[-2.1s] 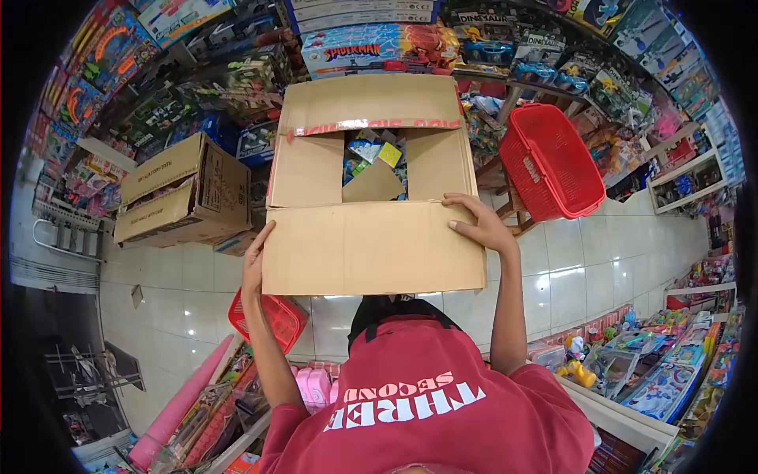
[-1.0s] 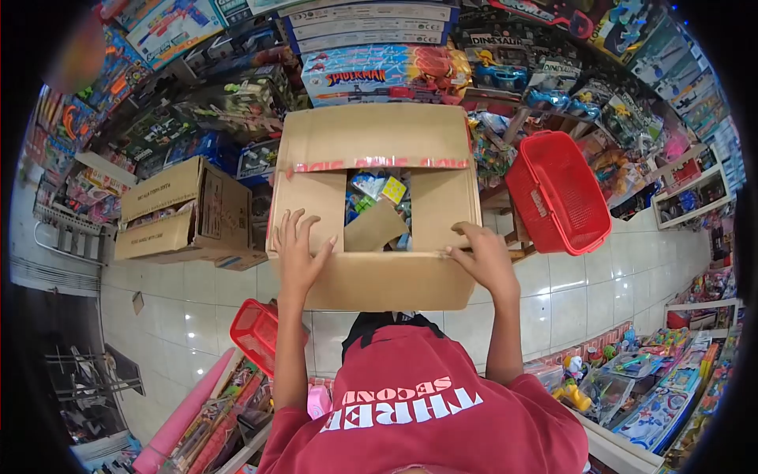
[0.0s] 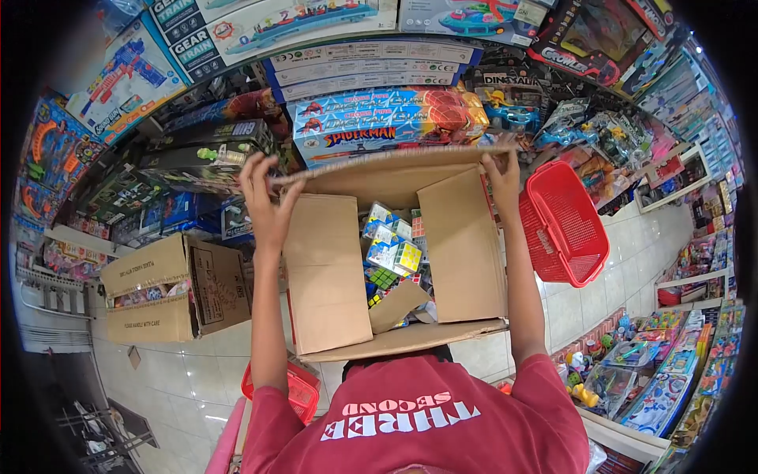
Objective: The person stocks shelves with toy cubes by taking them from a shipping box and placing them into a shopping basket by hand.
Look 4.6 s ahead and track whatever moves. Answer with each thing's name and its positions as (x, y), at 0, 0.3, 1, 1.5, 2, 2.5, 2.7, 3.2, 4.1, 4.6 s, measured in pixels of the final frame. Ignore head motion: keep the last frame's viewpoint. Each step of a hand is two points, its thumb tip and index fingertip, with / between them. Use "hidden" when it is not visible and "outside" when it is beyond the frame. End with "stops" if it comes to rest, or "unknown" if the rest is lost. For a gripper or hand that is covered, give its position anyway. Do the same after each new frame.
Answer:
large cardboard shipping box: (394, 255) (393, 250) (384, 246) (383, 243) (392, 241) (376, 243) (379, 245) (379, 248) (394, 249) (393, 256)
left hand: (295, 182)/(276, 159) (327, 183)/(297, 149) (440, 257)/(429, 232) (445, 239)/(443, 225) (525, 283)/(516, 250) (526, 284)/(518, 257) (524, 281)/(516, 257) (519, 287)/(510, 255) (374, 295)/(368, 283) (208, 310)/(207, 292)
right hand: (486, 155)/(492, 150) (468, 151)/(477, 148) (490, 264)/(506, 232) (499, 266)/(509, 239) (597, 273)/(579, 244) (521, 286)/(521, 262) (509, 302)/(509, 267) (501, 303)/(507, 268) (385, 321)/(388, 298) (335, 359)/(343, 330)

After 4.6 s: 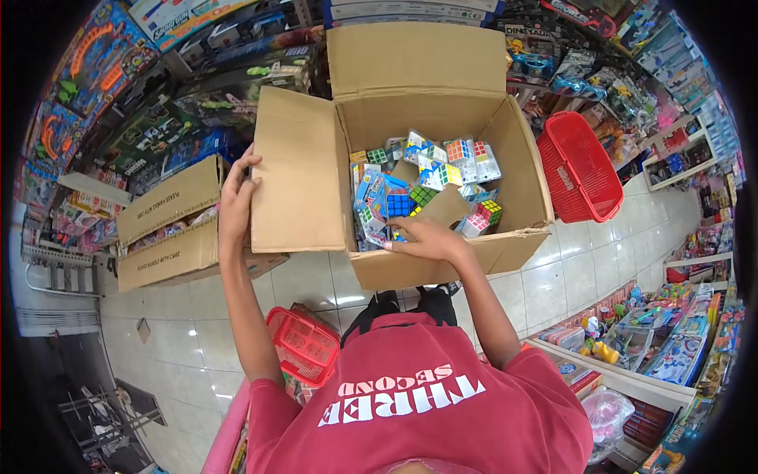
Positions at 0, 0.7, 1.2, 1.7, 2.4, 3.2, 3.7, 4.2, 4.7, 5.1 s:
puzzle cube in blue blister pack: (387, 198) (387, 198) (387, 198) (371, 188) (353, 176) (445, 188) (566, 207) (606, 210) (585, 167) (583, 157)
puzzle cube in blue blister pack: (443, 210) (430, 220) (444, 201) (412, 191) (395, 209) (500, 180) (580, 231) (613, 237) (599, 180) (571, 187)
left hand: (258, 182)/(262, 161) (341, 217)/(330, 190) (343, 215)/(327, 189) (391, 216)/(396, 169) (341, 181)/(350, 176) (430, 179)/(440, 177) (561, 197)/(562, 197) (607, 199)/(604, 202) (583, 159)/(582, 162) (582, 150)/(581, 154)
right hand: (389, 245)/(393, 224) (442, 201)/(444, 179) (466, 188)/(467, 178) (418, 159)/(411, 151) (397, 203)/(405, 190) (519, 201)/(519, 175) (605, 232)/(587, 216) (637, 249)/(625, 236) (608, 187)/(611, 175) (582, 197)/(579, 177)

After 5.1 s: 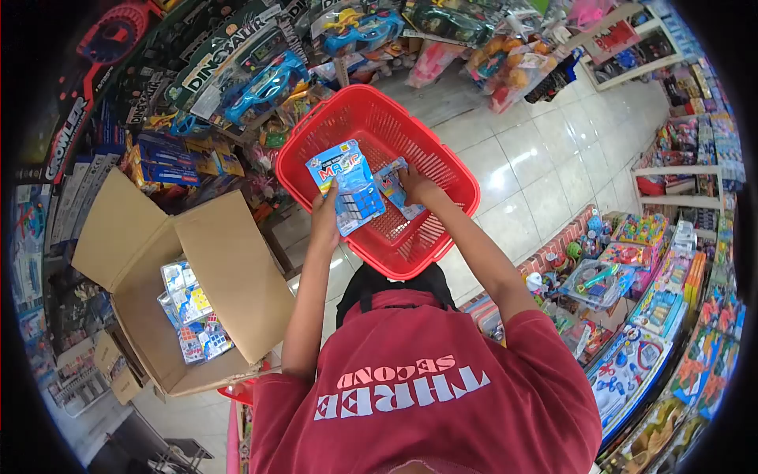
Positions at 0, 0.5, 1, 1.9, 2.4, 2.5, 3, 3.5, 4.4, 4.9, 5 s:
puzzle cube in blue blister pack: (347, 187) (377, 199) (369, 204) (369, 214) (367, 221) (367, 219) (369, 219) (368, 218) (373, 232) stops
puzzle cube in blue blister pack: (399, 188) (408, 192) (404, 198) (401, 205) stops
left hand: (335, 182)/(345, 182) (368, 190)/(369, 185) (361, 193)/(353, 180) (371, 205)/(355, 191) (392, 239)/(374, 215) (392, 239)/(374, 214) (387, 238)/(374, 213) (389, 241)/(374, 215) (377, 313)/(380, 313) (334, 356)/(336, 355) (323, 362)/(323, 360)
right hand: (410, 208)/(403, 173) (415, 214)/(409, 184) (398, 214)/(408, 189) (400, 224)/(408, 191) (403, 225)/(405, 190) (404, 225)/(406, 190) (400, 222)/(407, 191) (402, 227)/(408, 197) (414, 292)/(416, 283) (378, 308)/(384, 304) (357, 323)/(362, 314)

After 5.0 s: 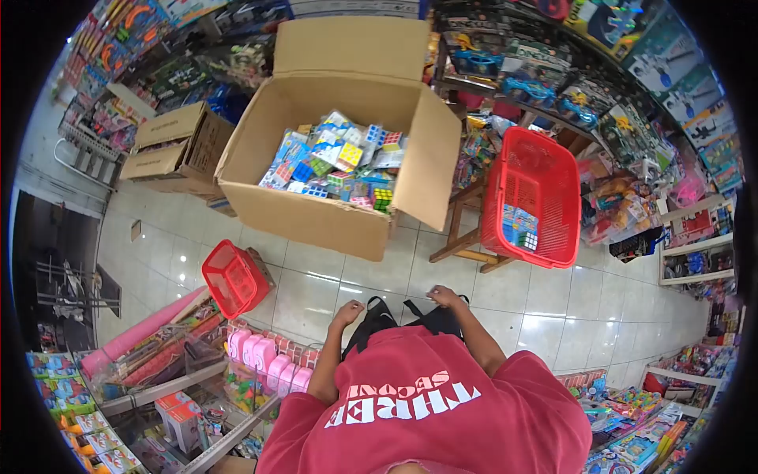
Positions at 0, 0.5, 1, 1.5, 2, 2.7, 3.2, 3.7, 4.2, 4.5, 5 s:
puzzle cube in blue blister pack: (378, 193) (378, 193) (373, 197) (333, 156) (271, 136) (263, 129) (264, 126) (266, 135) (296, 143) (351, 159) (478, 223)
puzzle cube in blue blister pack: (293, 160) (293, 160) (293, 160) (293, 160) (295, 160) (297, 159) (298, 157) (298, 106) (318, 102) (387, 114) (525, 212)
left hand: (365, 305)/(362, 306) (289, 225)/(295, 224) (315, 165)/(313, 158) (313, 158)/(315, 154) (265, 127)/(271, 128) (256, 118)/(260, 118) (256, 121)/(261, 123) (256, 117)/(266, 113) (288, 110)/(303, 108) (348, 118)/(363, 115) (494, 188)/(500, 191)
right hand: (425, 295)/(431, 294) (326, 227)/(328, 231) (359, 188)/(351, 190) (340, 139)/(332, 134) (287, 110)/(288, 115) (302, 171)/(303, 165) (298, 143)/(301, 138) (307, 97)/(311, 94) (331, 111)/(346, 97) (396, 156)/(406, 134) (500, 247)/(538, 230)

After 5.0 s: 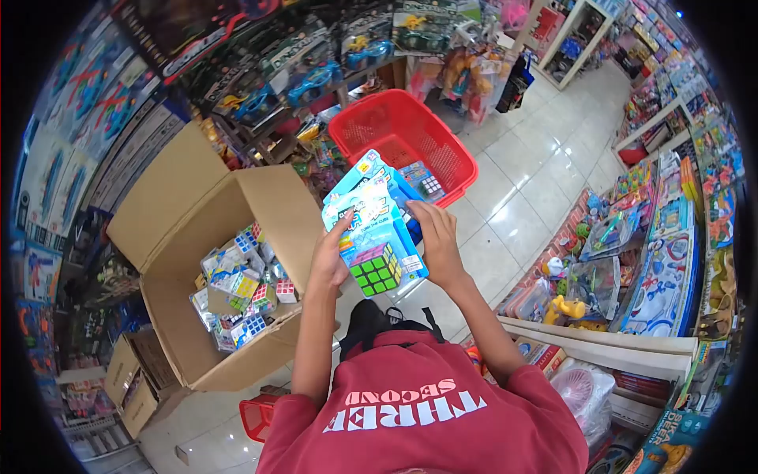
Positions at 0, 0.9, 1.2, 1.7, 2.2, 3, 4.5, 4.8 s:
puzzle cube in blue blister pack: (368, 243) (376, 135) (381, 142) (383, 143) (385, 161) (380, 168) (385, 178) (385, 178)
puzzle cube in blue blister pack: (391, 201) (404, 147) (406, 158) (407, 142) (407, 142) (406, 156) (407, 164) (407, 164)
left hand: (349, 213)/(358, 204) (363, 129)/(365, 128) (371, 135)/(373, 138) (371, 139)/(373, 143) (380, 161)/(366, 157) (402, 184)/(384, 179) (401, 318)/(401, 321) (374, 348)/(375, 350)
right hand: (401, 245)/(415, 203) (410, 164)/(417, 143) (410, 177)/(414, 158) (401, 155)/(390, 138) (391, 179)/(387, 165) (409, 177)/(407, 163) (447, 282)/(451, 282) (414, 295)/(418, 296)

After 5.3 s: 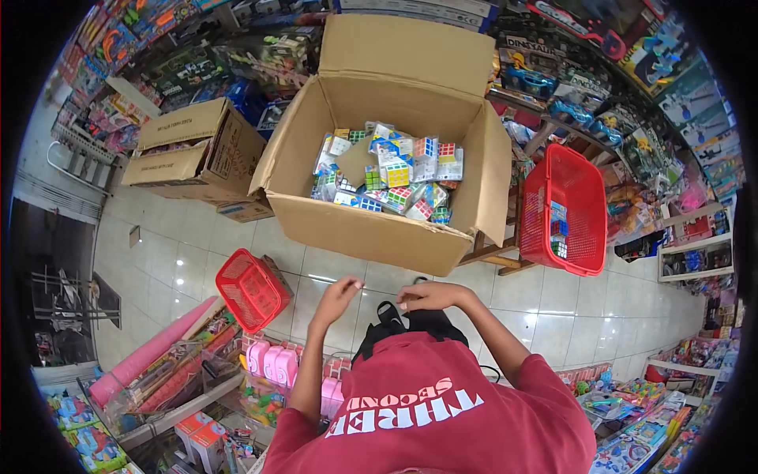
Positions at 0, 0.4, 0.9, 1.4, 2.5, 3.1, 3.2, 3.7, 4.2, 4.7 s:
puzzle cube in blue blister pack: (355, 164) (355, 164) (351, 163) (355, 151) (352, 152) (357, 150) (357, 151) (357, 130) (373, 135) (432, 164)
puzzle cube in blue blister pack: hidden (403, 220) (403, 220) (403, 220) (403, 220) (394, 217) (393, 217) (404, 187) (391, 175) (439, 193)
left hand: (358, 285)/(361, 284) (323, 163)/(324, 160) (332, 153)/(329, 146) (348, 149)/(346, 131) (344, 148)/(339, 149) (346, 147)/(343, 145) (345, 148)/(341, 146) (345, 127)/(349, 126) (360, 141)/(368, 132) (424, 175)/(437, 167)
right hand: (404, 308)/(399, 303) (362, 183)/(362, 183) (362, 151)/(359, 147) (365, 142)/(356, 134) (389, 154)/(391, 155) (395, 229)/(396, 228) (397, 225)/(396, 223) (407, 181)/(402, 171) (400, 174)/(403, 162) (461, 172)/(474, 165)

